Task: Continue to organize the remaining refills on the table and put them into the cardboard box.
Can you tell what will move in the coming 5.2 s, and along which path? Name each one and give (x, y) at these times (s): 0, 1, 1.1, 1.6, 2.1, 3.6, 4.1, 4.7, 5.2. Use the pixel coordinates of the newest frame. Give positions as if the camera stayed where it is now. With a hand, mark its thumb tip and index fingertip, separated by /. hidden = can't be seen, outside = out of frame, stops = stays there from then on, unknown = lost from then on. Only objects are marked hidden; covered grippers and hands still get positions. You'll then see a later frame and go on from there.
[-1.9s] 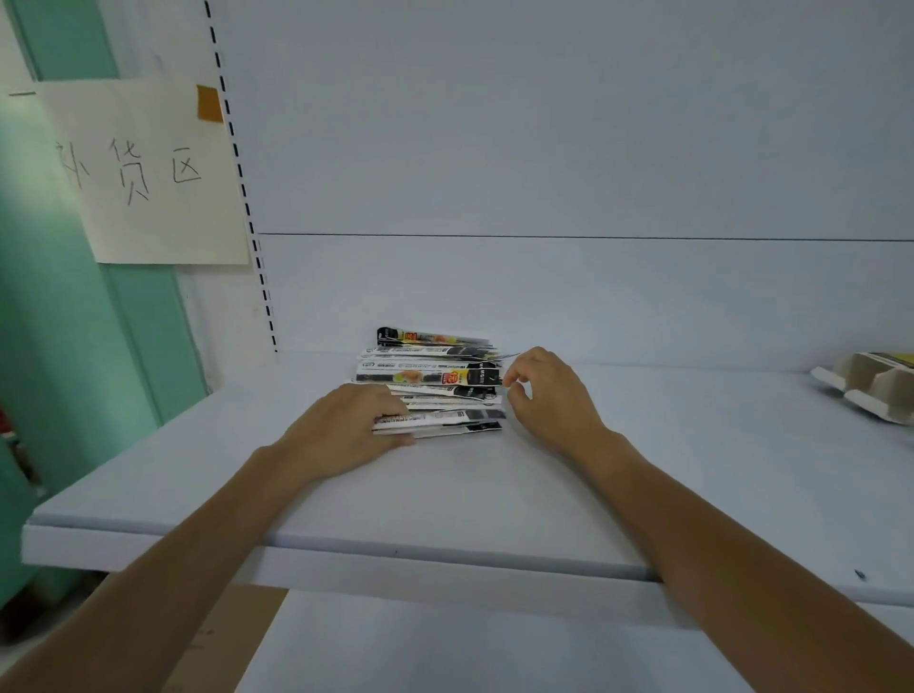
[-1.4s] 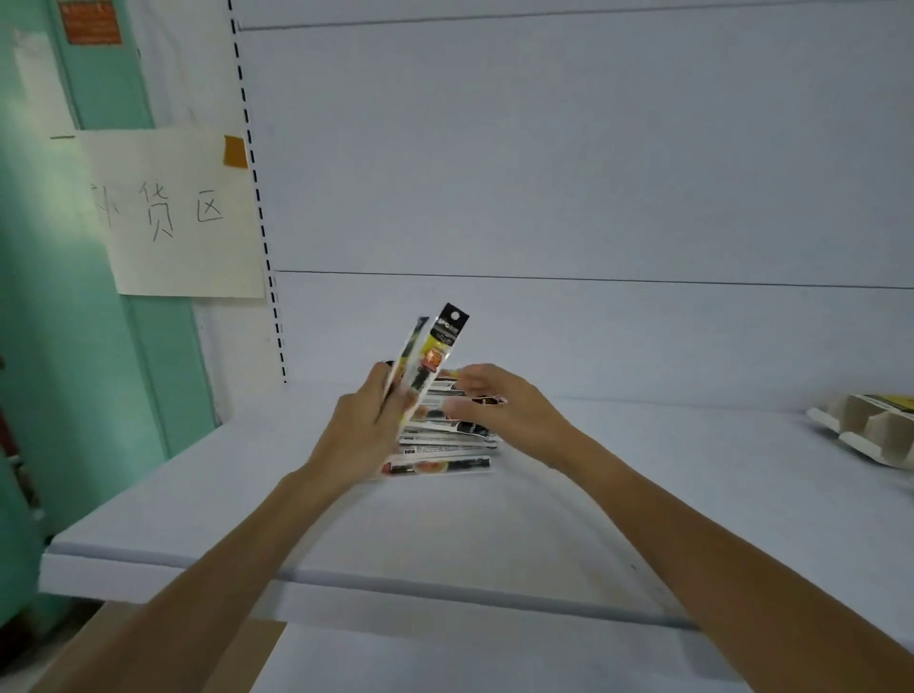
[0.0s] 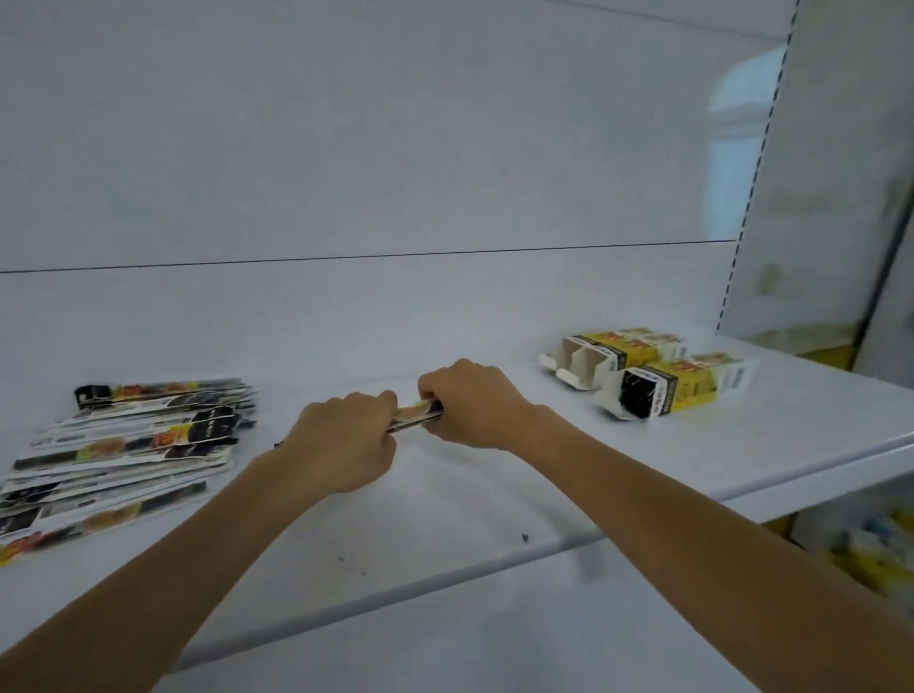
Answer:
bunch of packaged pen refills: (374, 426) (577, 400) (578, 399) (591, 400) (598, 403) (615, 396) (620, 394) (603, 390) (591, 386)
yellow and white refill box: (683, 386) (689, 381) (687, 381) (683, 382) (676, 383) (675, 385) (705, 380) (698, 378) (708, 375)
left hand: (390, 416)/(384, 415) (604, 378)/(597, 397) (603, 379)/(598, 396) (620, 386)/(611, 404) (607, 390)/(615, 411) (631, 390)/(628, 407) (629, 379)/(636, 388) (615, 385)/(637, 387) (566, 382)/(567, 386)
right hand: (429, 406)/(432, 406) (699, 357)/(712, 367) (698, 357)/(709, 365) (693, 357)/(701, 362) (694, 372)/(711, 363) (693, 371)/(710, 367) (712, 353)/(719, 367) (693, 353)/(716, 368) (718, 347)/(726, 364)

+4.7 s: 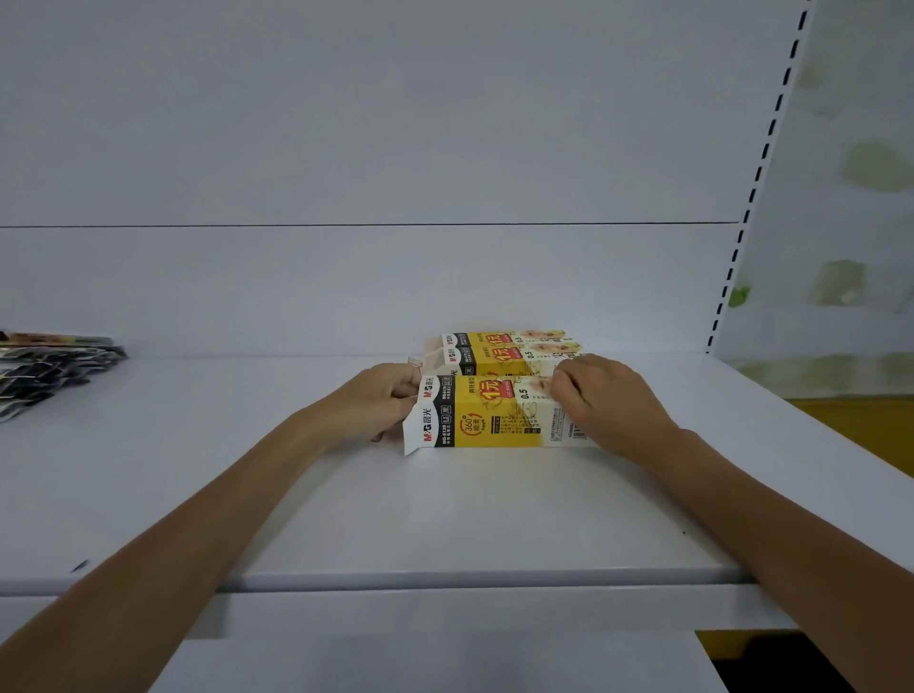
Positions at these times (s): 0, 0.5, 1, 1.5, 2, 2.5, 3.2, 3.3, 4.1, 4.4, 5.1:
bunch of packaged pen refills: (381, 405) (382, 398) (413, 375) (409, 398) hidden hidden hidden hidden hidden hidden hidden
left hand: (417, 401)/(433, 408) (341, 389)/(344, 394) (425, 388)/(420, 381) (370, 391)/(378, 380) (439, 418)/(455, 421) (428, 422)/(426, 398) (412, 468)/(454, 418) (413, 474)/(451, 435) (422, 422)/(421, 395) (344, 419)/(352, 384) outside
right hand: (542, 375)/(574, 400) (559, 372)/(582, 398) (582, 414)/(580, 393) (558, 366)/(578, 395) (564, 361)/(576, 387) (556, 372)/(582, 397) (557, 372)/(578, 400) (563, 372)/(571, 394) (533, 406)/(541, 375) (451, 349)/(450, 299) outside

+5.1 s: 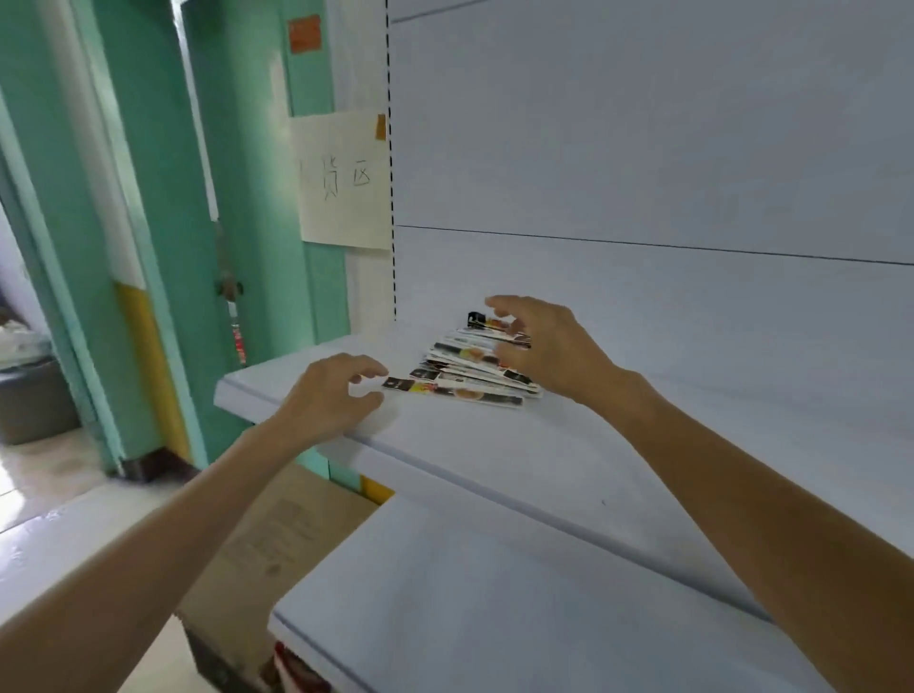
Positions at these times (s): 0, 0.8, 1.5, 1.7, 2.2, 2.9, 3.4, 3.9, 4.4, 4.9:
bunch of packaged pen refills: (453, 391) (456, 390) (456, 392) (456, 392) (467, 373) (558, 409) (872, 430) outside outside outside
left hand: (380, 392)/(387, 372) (417, 376)/(426, 360) (415, 377)/(430, 368) (414, 379)/(426, 375) (424, 382)/(434, 349) (534, 389)/(538, 405) (906, 428)/(876, 427) outside outside outside
right hand: (490, 347)/(482, 298) (458, 385)/(486, 396) (457, 388)/(492, 387) (457, 389)/(491, 393) (499, 372)/(486, 351) (583, 411)/(600, 419) outside outside outside outside

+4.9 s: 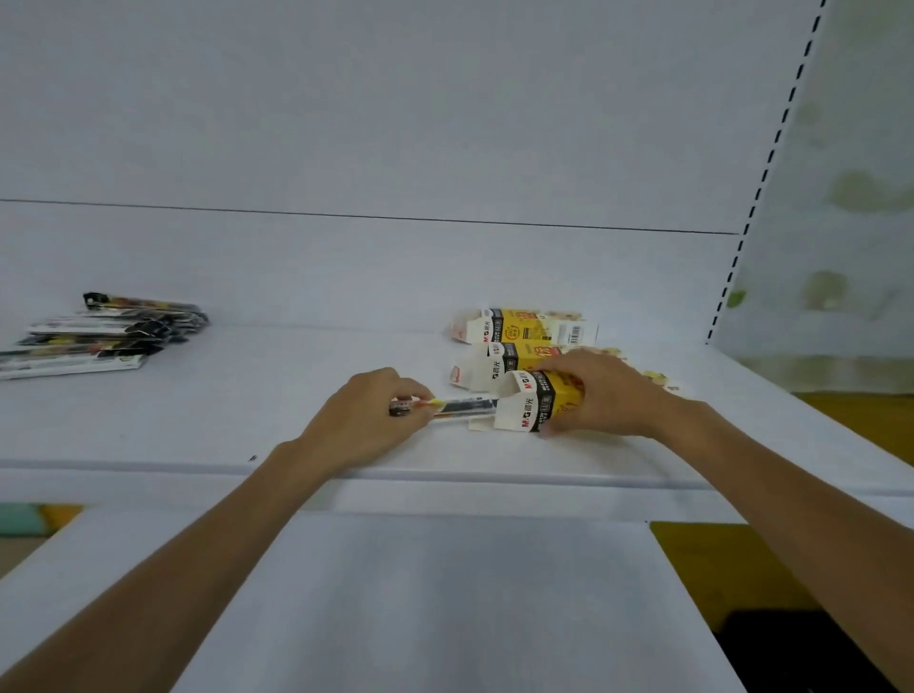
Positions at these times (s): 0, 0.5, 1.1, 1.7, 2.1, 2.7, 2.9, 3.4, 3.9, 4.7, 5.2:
yellow and white refill box: (586, 400) (579, 404) (566, 396) (575, 393) (588, 408) (571, 393) (567, 393) (568, 386) (556, 380) (504, 373) (504, 373)
bunch of packaged pen refills: (454, 407) (493, 390) hidden hidden hidden (492, 404) hidden hidden hidden hidden hidden
left hand: (434, 400)/(439, 396) (505, 413)/(515, 380) (483, 408)/(523, 393) (525, 401)/(505, 348) (549, 423)/(526, 359) (493, 413)/(493, 409) (495, 426)/(519, 414) (501, 392)/(490, 363) (512, 400)/(503, 354) (81, 389)/(76, 358) outside
right hand: (532, 425)/(525, 365) (524, 396)/(525, 371) (510, 396)/(512, 366) (514, 392)/(513, 366) (521, 430)/(505, 372) (509, 405)/(501, 372) (504, 406)/(500, 377) (501, 392)/(496, 337) (548, 353)/(550, 347) (144, 263)/(125, 206) (25, 302)/(30, 279)

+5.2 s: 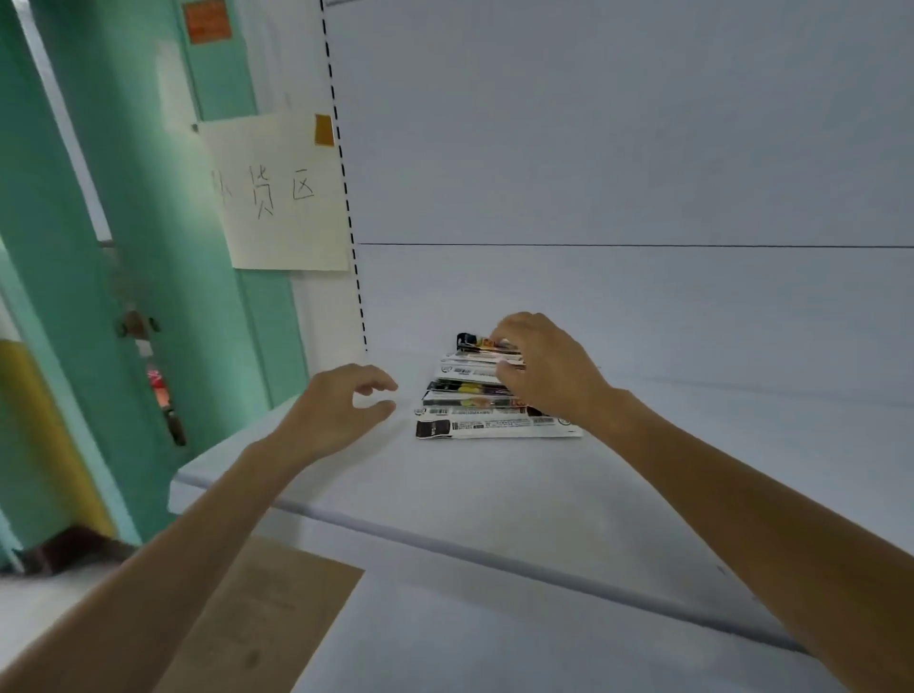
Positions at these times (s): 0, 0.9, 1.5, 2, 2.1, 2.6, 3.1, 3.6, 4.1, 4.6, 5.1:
bunch of packaged pen refills: (497, 427) (448, 365) (502, 434) (478, 400) (483, 400) (579, 416) outside outside outside outside hidden
left hand: (391, 405)/(398, 390) (464, 367)/(450, 406) (487, 431)/(477, 416) (456, 404)/(452, 396) (472, 413)/(467, 385) (594, 417)/(567, 412) outside outside outside outside outside
right hand: (499, 360)/(490, 332) (458, 400)/(450, 378) (554, 375)/(555, 374) (491, 407)/(504, 405) (497, 409)/(514, 413) (599, 441)/(610, 402) outside outside outside outside outside

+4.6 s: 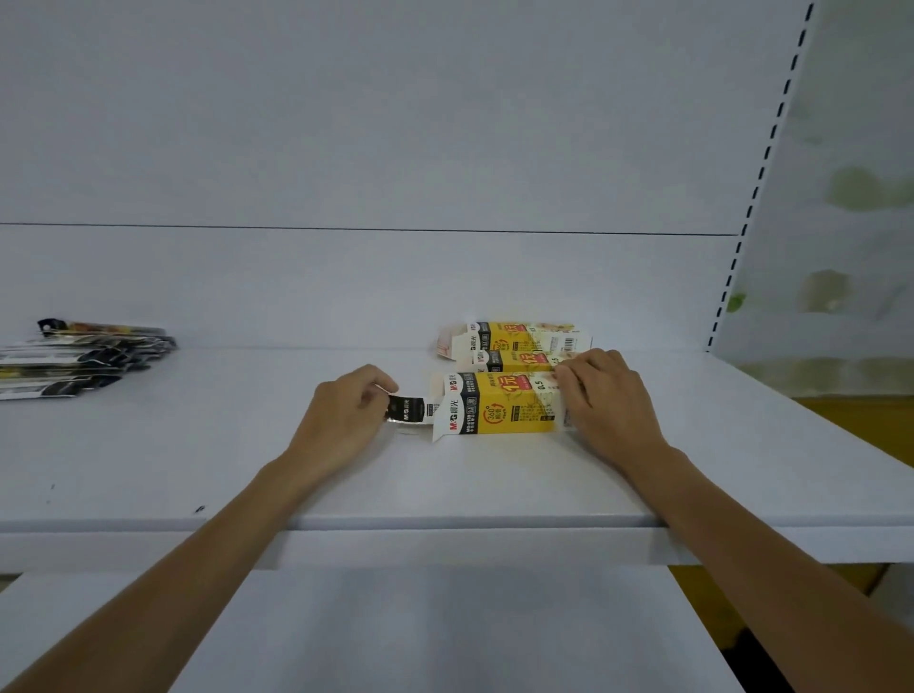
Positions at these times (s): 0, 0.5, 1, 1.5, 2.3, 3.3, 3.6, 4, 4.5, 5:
yellow and white refill box: (508, 403) (519, 402) (534, 401) (530, 401) (392, 382) stops
bunch of packaged pen refills: hidden hidden hidden hidden hidden (13, 375) outside outside outside outside
left hand: (376, 389)/(398, 387) (443, 405)/(461, 402) (470, 418)/(464, 380) (493, 428)/(473, 381) outside outside/(7, 344) outside outside outside outside
right hand: (561, 368)/(557, 379) (561, 372)/(571, 365) (578, 370)/(601, 364) (577, 371)/(599, 368) (95, 339)/(103, 321) (61, 371)/(67, 375) (70, 364)/(85, 378) (77, 365)/(93, 374) (59, 371)/(81, 384) outside

